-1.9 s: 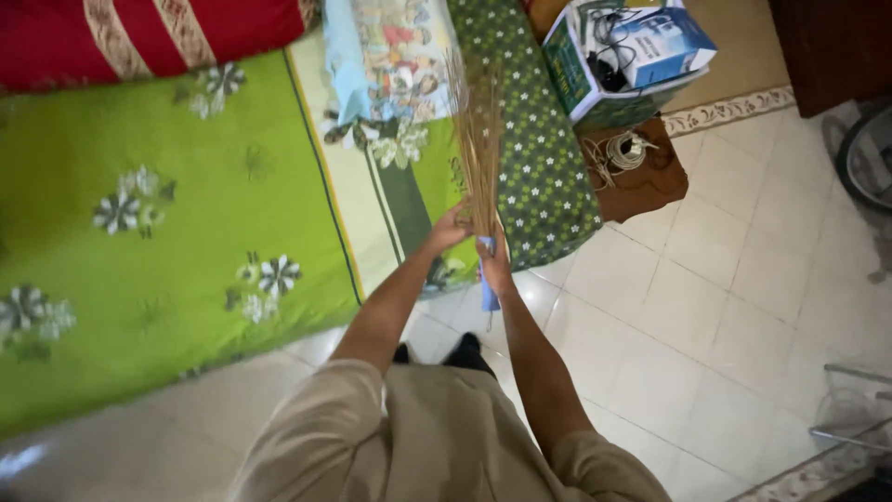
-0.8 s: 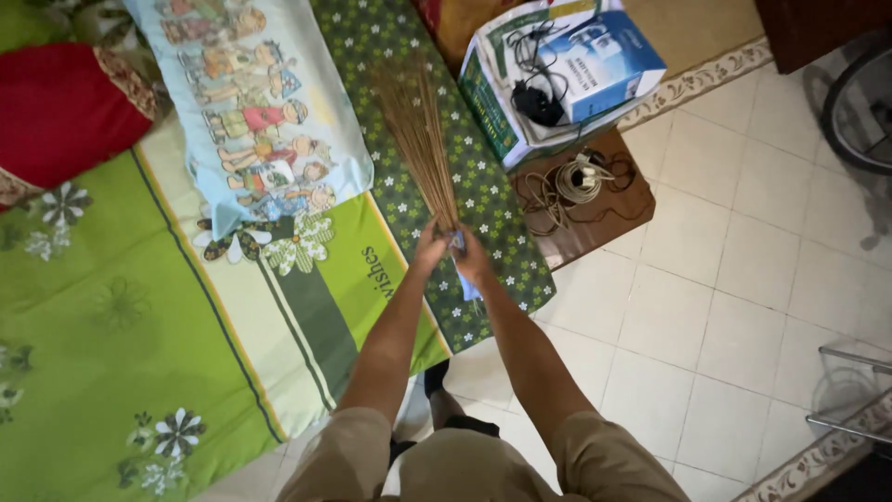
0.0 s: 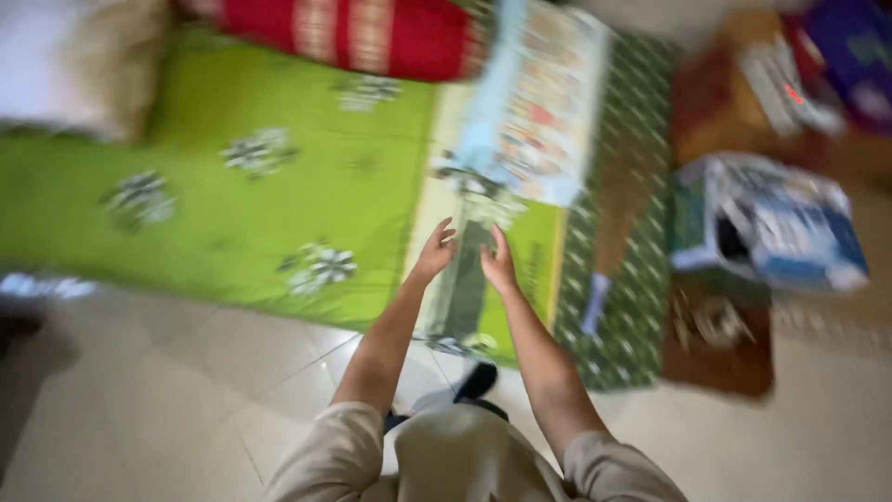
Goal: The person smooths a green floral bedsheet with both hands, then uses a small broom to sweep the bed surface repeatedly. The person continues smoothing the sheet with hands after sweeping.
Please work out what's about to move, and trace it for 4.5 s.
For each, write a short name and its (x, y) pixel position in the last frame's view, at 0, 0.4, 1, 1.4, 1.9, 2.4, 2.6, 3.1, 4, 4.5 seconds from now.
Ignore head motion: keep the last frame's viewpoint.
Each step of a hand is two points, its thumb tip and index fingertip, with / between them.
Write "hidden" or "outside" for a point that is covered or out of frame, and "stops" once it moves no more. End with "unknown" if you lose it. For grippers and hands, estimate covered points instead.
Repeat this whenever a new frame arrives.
left hand: (458, 235)/(453, 209) (293, 241)/(278, 220) (155, 238)/(135, 222) (65, 225)/(50, 211) outside (35, 187)/(27, 178) (21, 186)/(30, 187) (15, 184)/(40, 187) (29, 173)/(17, 152) (32, 185)/(28, 165)
right hand: (481, 242)/(493, 220) (354, 238)/(356, 208) (222, 203)/(213, 174) (127, 201)/(119, 175) (43, 179)/(45, 155) (26, 182)/(9, 156) (9, 189)/(7, 168) (12, 196)/(4, 174) (32, 179)/(22, 154) (19, 190)/(12, 166)

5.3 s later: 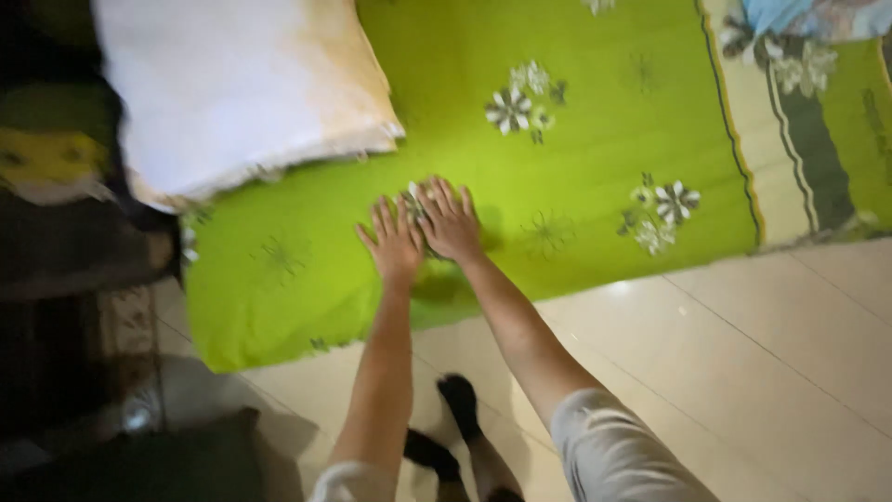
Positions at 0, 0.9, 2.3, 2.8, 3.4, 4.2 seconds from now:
left hand: (411, 228)/(396, 199) (423, 261)/(417, 230) (508, 229)/(496, 199) (517, 239)/(506, 210) (625, 199)/(614, 170) (683, 218)/(676, 188)
right hand: (416, 218)/(413, 187) (426, 258)/(425, 227) (535, 217)/(534, 187) (542, 241)/(542, 211) (682, 181)/(680, 150) (697, 218)/(692, 190)

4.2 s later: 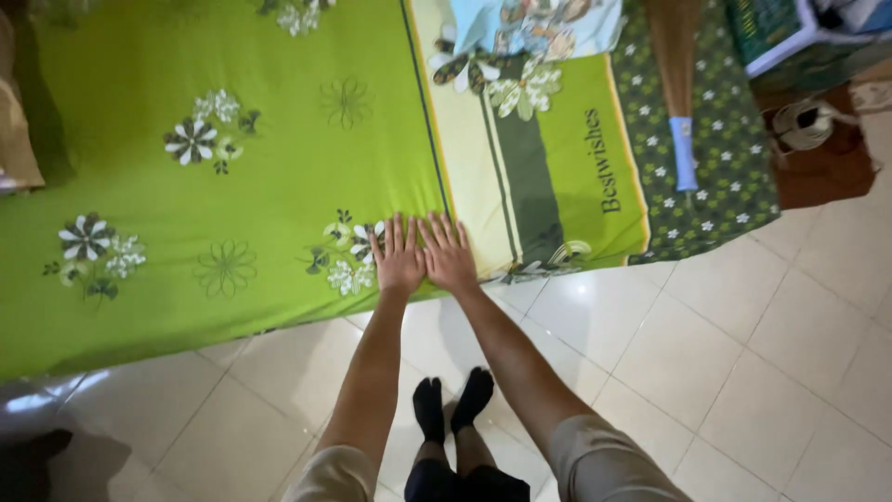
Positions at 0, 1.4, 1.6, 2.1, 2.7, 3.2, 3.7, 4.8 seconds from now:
left hand: (419, 247)/(414, 215) (576, 198)/(569, 164) (598, 206)/(594, 174) (600, 226)/(597, 197) (464, 243)/(456, 216) (466, 262)/(465, 239) (375, 215)/(365, 187) (328, 214)/(325, 186)
right hand: (424, 248)/(417, 219) (590, 180)/(584, 149) (603, 193)/(601, 165) (604, 219)/(608, 190) (510, 232)/(506, 199) (507, 253)/(510, 227) (418, 203)/(409, 168) (348, 202)/(344, 168)

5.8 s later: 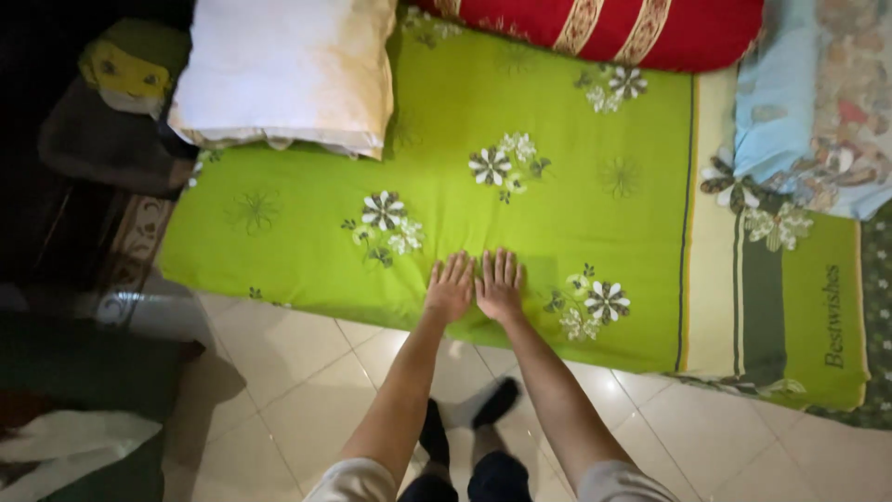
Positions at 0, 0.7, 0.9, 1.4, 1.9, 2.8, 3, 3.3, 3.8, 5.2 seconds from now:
left hand: (473, 286)/(475, 262) (428, 268)/(427, 243) (405, 257)/(407, 232) (385, 256)/(390, 233) (229, 248)/(226, 224) (294, 243)/(291, 218) (350, 242)/(345, 215) (429, 242)/(426, 213) (574, 266)/(583, 236) (608, 274)/(597, 246)
right hand: (477, 279)/(487, 251) (436, 270)/(445, 242) (415, 251)/(419, 218) (390, 251)/(404, 219) (230, 249)/(223, 217) (310, 251)/(302, 229) (368, 244)/(364, 222) (453, 242)/(451, 219) (593, 258)/(598, 233) (670, 303)/(676, 278)

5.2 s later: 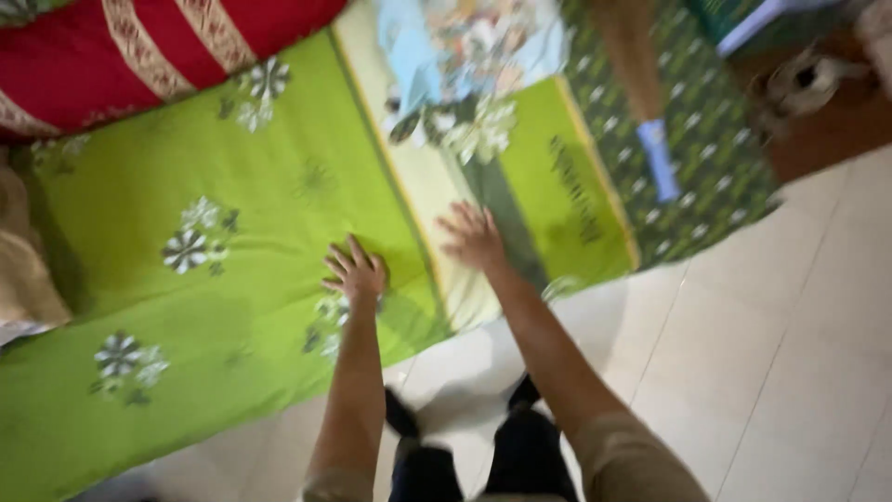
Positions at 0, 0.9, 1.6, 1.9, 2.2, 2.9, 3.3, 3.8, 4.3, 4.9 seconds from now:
left hand: (375, 254)/(350, 233) (489, 239)/(467, 213) (547, 236)/(541, 206) (622, 174)/(617, 147) (688, 177)/(676, 149) (561, 204)/(555, 177) (500, 216)/(502, 200) (475, 241)/(473, 213) (436, 274)/(421, 246) (417, 269)/(416, 247)
right hand: (438, 247)/(431, 220) (496, 232)/(488, 206) (554, 223)/(549, 201) (641, 157)/(639, 123) (689, 169)/(690, 135) (610, 165)/(600, 129) (552, 188)/(552, 155) (501, 216)/(506, 183) (461, 254)/(471, 219) (424, 257)/(438, 218)

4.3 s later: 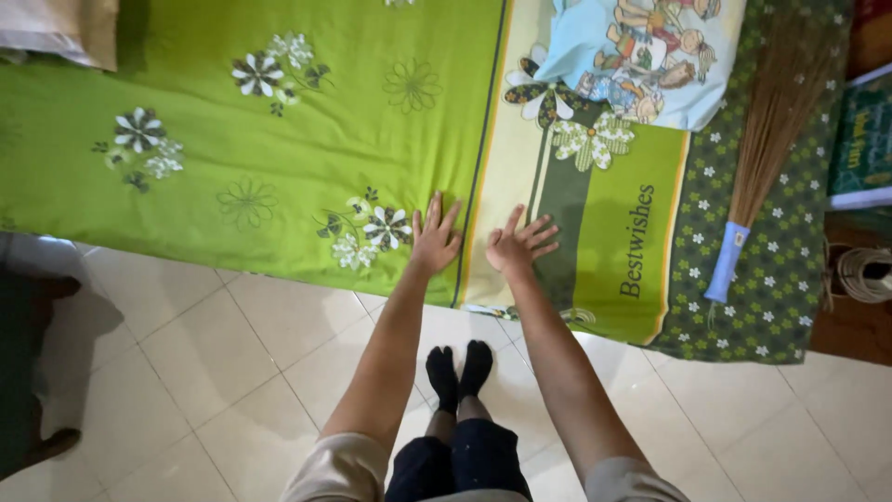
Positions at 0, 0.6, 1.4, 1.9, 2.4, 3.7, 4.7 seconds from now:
left hand: (462, 233)/(465, 201) (445, 219)/(456, 200) (332, 220)/(335, 191) (321, 205)/(324, 175) (251, 184)/(257, 157) (55, 167)/(50, 142) outside
right hand: (492, 230)/(519, 206) (460, 212)/(493, 186) (371, 215)/(385, 186) (351, 194)/(357, 162) (290, 178)/(306, 148) (64, 194)/(51, 161) outside

